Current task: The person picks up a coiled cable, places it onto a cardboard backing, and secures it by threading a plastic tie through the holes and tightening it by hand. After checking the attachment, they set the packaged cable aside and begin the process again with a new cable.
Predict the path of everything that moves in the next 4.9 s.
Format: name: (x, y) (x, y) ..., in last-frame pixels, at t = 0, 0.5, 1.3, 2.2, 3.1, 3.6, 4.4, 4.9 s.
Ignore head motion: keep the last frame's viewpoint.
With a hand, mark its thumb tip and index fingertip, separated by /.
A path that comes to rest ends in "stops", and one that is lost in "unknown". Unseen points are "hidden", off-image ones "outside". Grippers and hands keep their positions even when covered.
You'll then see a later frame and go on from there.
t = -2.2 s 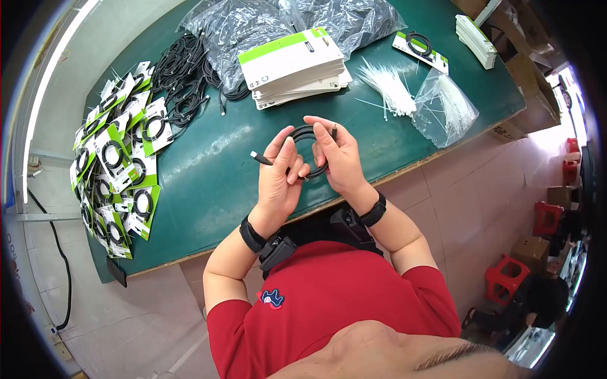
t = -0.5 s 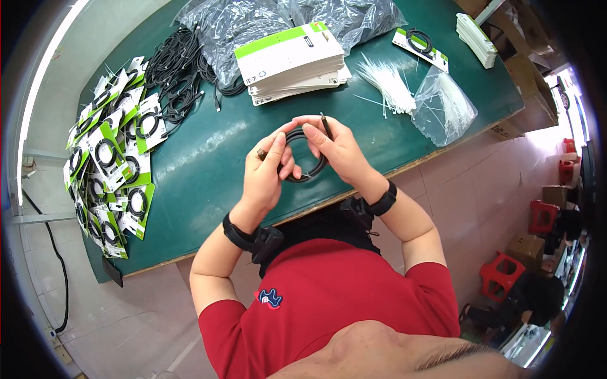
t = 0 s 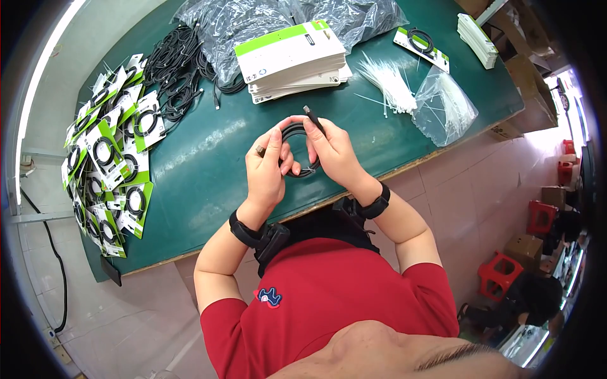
coiled black cable: (299, 152) (301, 161) (298, 164) (295, 166) (379, 155) (370, 136) (300, 185) (302, 183)
green and white backing card: (289, 48) (289, 48) (289, 48) (289, 48) (296, 43) (300, 177) (303, 184) (304, 191)
left hand: (275, 130)/(291, 120) (282, 133)/(299, 129) (279, 141)/(296, 138) (277, 139)/(294, 139) (283, 71)/(295, 53) (293, 201)/(302, 189) (310, 215)/(314, 206) (304, 216)/(308, 208)
right hand: (307, 123)/(294, 126) (303, 132)/(307, 153) (295, 145)/(296, 152) (300, 141)/(301, 159) (399, 136)/(395, 159) (391, 120)/(385, 144) (325, 196)/(319, 185) (316, 202)/(317, 197)

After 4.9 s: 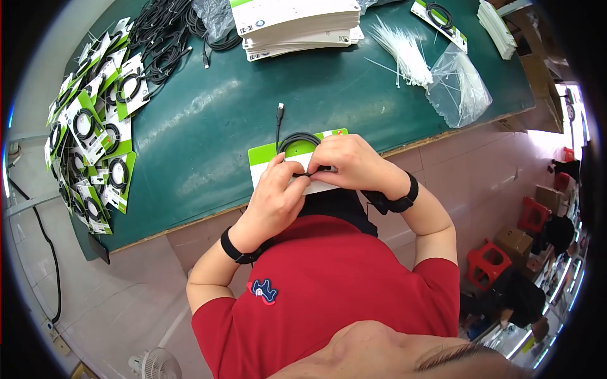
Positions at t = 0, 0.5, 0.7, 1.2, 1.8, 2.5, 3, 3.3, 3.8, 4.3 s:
coiled black cable: (300, 153) (298, 155) (299, 155) (298, 153) (298, 150) (296, 149) (291, 144) hidden hidden hidden
green and white backing card: (302, 163) (302, 161) (304, 160) (306, 156) (311, 152) (313, 152) (314, 145) (306, 157) (309, 179) (311, 174)
white zip tie: hidden hidden hidden hidden hidden (408, 73) (382, 76) (441, 84) (322, 124) (313, 124)
left hand: (301, 191)/(305, 183) (298, 189)/(298, 183) (299, 188)/(301, 181) (292, 187)/(300, 180) (292, 183)/(304, 177) (291, 180)/(302, 171) (282, 169)/(294, 161) (272, 165)/(276, 152) (294, 165)/(298, 156) (293, 162)/(298, 153)
right hand: (315, 176)/(317, 171) (317, 189)/(314, 179) (321, 187)/(314, 176) (318, 175)/(315, 170) (320, 168)/(318, 164) (402, 80)/(403, 79) (391, 99)/(382, 88) (436, 86)/(438, 73) (327, 118)/(328, 109) (318, 118)/(320, 107)

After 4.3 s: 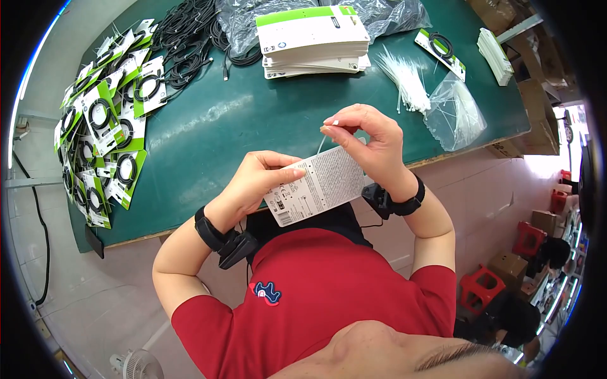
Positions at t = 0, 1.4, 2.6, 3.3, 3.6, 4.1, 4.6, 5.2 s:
green and white backing card: (318, 184) (307, 201) (306, 201) (307, 203) (323, 221) (324, 231) (324, 230) (324, 224)
white zip tie: (324, 138) (304, 179) hidden hidden (300, 191) (312, 200) (315, 223) (315, 203)
left hand: (302, 172)/(306, 165) (300, 183)/(302, 177) (305, 190)/(300, 183) (307, 193)/(302, 190) (298, 231)/(302, 226) (300, 247)/(307, 242) (301, 240)/(306, 240) (306, 243)/(314, 239)
right hand: (329, 133)/(331, 124) (313, 180)/(312, 175) (314, 186)/(313, 180) (325, 191)/(319, 185) (350, 200)/(347, 191) (320, 225)/(317, 219) (321, 228)/(324, 219) (327, 224)/(331, 216)

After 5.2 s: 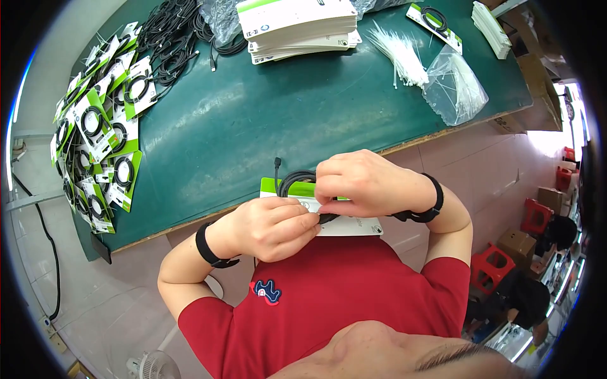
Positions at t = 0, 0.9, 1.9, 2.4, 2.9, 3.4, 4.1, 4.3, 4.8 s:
coiled black cable: (300, 189) (294, 175) (294, 175) (295, 175) (294, 173) (289, 168) (266, 142) (282, 134) (282, 143)
green and white backing card: (322, 208) (321, 189) (317, 191) (318, 190) (316, 188) (310, 168) (308, 137) (310, 140) (310, 148)
white zip tie: (312, 186) (310, 154) (312, 190) (315, 189) (319, 182) (322, 175) (300, 152) (300, 162) (302, 165)
left hand: (306, 229)/(313, 225) (300, 203)/(303, 200) (298, 205)/(303, 201) (299, 203)/(302, 200) (299, 201)/(302, 197) (311, 173)/(307, 166) (288, 144)/(283, 137) (287, 155)/(282, 151) (285, 162)/(285, 158)
right hand: (326, 209)/(330, 199) (321, 190)/(315, 185) (325, 179)/(317, 179) (328, 178)/(320, 177) (326, 196)/(315, 193) (326, 177)/(320, 163) (316, 176)/(313, 174) (317, 186)/(315, 180) (307, 171)/(297, 172)

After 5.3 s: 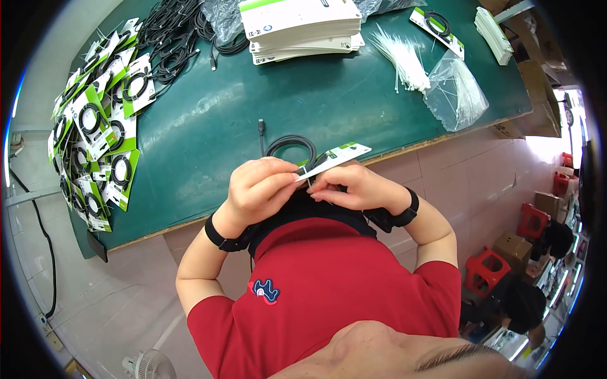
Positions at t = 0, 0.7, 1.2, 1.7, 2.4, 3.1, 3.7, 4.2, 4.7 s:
coiled black cable: (290, 153) (301, 177) (305, 178) (311, 178) (307, 183) (299, 167) (300, 159) stops
green and white backing card: (319, 165) (311, 178) (314, 178) (314, 177) (314, 181) (309, 156) stops
white zip tie: (309, 181) (317, 196) (316, 194) (317, 193) (321, 198) (309, 187) (309, 177) stops
white zip tie: hidden hidden hidden hidden hidden hidden hidden (401, 84) (389, 90)
left hand: (294, 179)/(293, 175) (305, 212)/(308, 205) (296, 175)/(289, 155) (294, 172)/(305, 160) (292, 176)/(290, 160) (284, 162)/(289, 152) (282, 164)/(286, 154) stops
right hand: (318, 200)/(311, 191) (336, 198)/(334, 189) (315, 179)/(316, 167) (316, 163)/(310, 142) (312, 169)/(308, 161) (311, 159)/(305, 153) (322, 151)/(321, 142) (403, 93)/(404, 82) (391, 102)/(383, 74)

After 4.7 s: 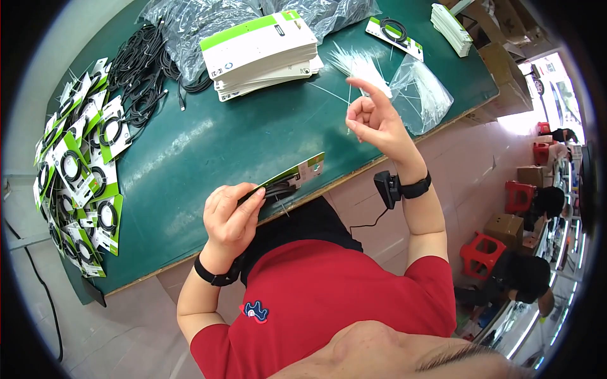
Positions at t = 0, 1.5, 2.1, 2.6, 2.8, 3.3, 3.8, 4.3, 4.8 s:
coiled black cable: (277, 191) hidden (284, 214) hidden hidden hidden hidden hidden (271, 210)
green and white backing card: (281, 185) (287, 195) (285, 200) (285, 201) (284, 201) (284, 200) (288, 199) (278, 194) (281, 185)
white zip tie: (349, 111) (310, 152) (282, 160) (277, 169) (278, 169) (279, 190) (286, 232) (280, 219) (287, 204)
left hand: (259, 198)/(261, 191) (264, 218)/(269, 213) (261, 223)/(270, 218) (266, 229)/(271, 221) (266, 229)/(271, 221) (264, 227)/(271, 223) (265, 220)/(272, 215) (264, 212)/(269, 203) (264, 206)/(267, 196)
right hand: (353, 122)/(342, 96) (313, 124)/(321, 120) (276, 133)/(283, 134) (269, 147)/(277, 149) (270, 147)/(278, 148) (268, 164)/(277, 166) (270, 194)/(274, 192) (294, 223)/(284, 222) (290, 201)/(285, 206)

